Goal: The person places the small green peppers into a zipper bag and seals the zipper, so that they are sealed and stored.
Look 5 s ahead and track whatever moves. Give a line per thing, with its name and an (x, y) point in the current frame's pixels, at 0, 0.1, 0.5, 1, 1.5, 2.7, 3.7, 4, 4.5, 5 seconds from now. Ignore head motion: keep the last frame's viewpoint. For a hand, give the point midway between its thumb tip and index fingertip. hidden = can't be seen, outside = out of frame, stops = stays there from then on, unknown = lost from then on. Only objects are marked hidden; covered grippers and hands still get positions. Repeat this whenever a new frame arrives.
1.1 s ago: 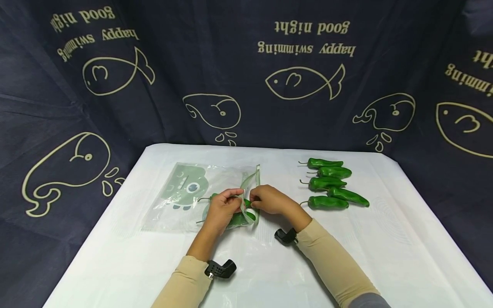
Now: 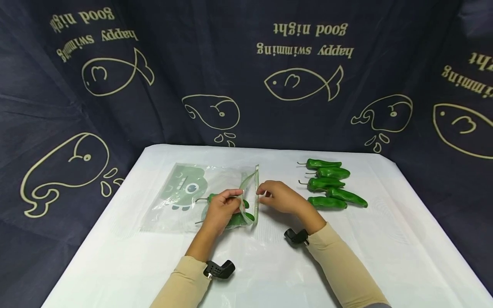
right hand: (258, 199) (262, 198) (282, 197) (308, 199) (328, 199) (336, 205) (334, 206) stops

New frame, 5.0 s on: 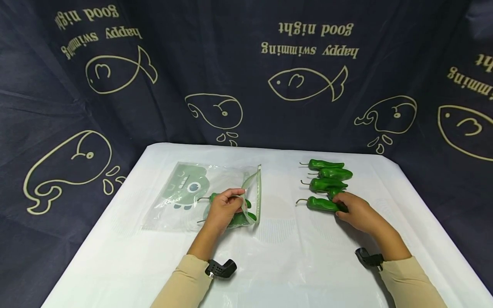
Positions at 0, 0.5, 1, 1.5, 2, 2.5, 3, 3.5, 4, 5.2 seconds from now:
small green pepper: (325, 204) (321, 204) (313, 202) (307, 201) (302, 199) (294, 200) (283, 204) (274, 206) (267, 207) (259, 207)
right hand: (336, 210) (331, 208) (325, 207) (318, 204) (312, 201) (304, 203) (294, 208) (285, 209) (276, 210) (266, 210)

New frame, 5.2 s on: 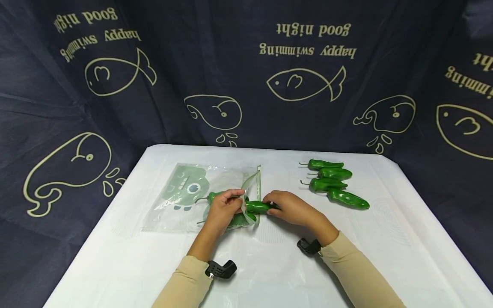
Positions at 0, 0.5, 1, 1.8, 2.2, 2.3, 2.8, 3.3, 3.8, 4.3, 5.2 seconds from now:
small green pepper: (258, 207) (252, 207) (248, 207) (242, 208) (238, 208) (238, 207) (235, 207) (231, 207) stops
right hand: (265, 210) (259, 209) (259, 209) (257, 211) (257, 212) (257, 212) (254, 208) (253, 208) (251, 207) (253, 206) (291, 191)

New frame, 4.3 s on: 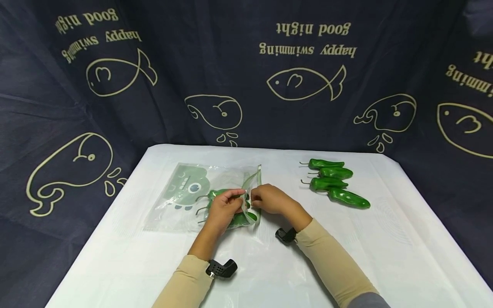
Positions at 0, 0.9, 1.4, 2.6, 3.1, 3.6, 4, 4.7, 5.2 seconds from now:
small green pepper: (348, 198) (348, 198) (348, 198) (348, 198) (349, 198) (347, 197) (346, 196) (342, 196) (334, 195)
right hand: (253, 206) (292, 190) (329, 190) (353, 197) (354, 200) (355, 201) (355, 201) (350, 199) (342, 198)

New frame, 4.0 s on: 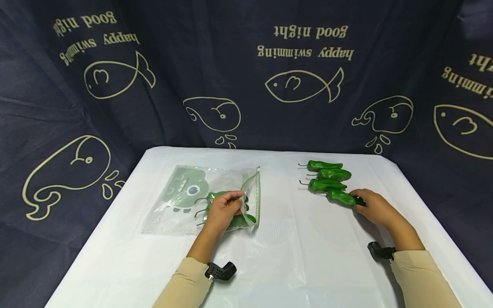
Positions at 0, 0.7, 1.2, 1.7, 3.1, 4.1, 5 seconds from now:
small green pepper: (345, 198) (341, 197) (333, 196) (326, 196) (306, 194) (291, 196) (275, 192)
right hand: (354, 202) (349, 200) (341, 199) (334, 199) (314, 197) (297, 200) (279, 197)

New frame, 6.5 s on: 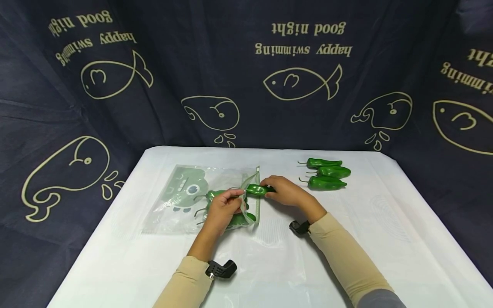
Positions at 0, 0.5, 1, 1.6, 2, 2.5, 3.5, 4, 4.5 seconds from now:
small green pepper: (257, 190) (253, 190) (250, 190) (248, 190) (245, 189) (242, 188) (237, 187) (234, 186) (231, 186)

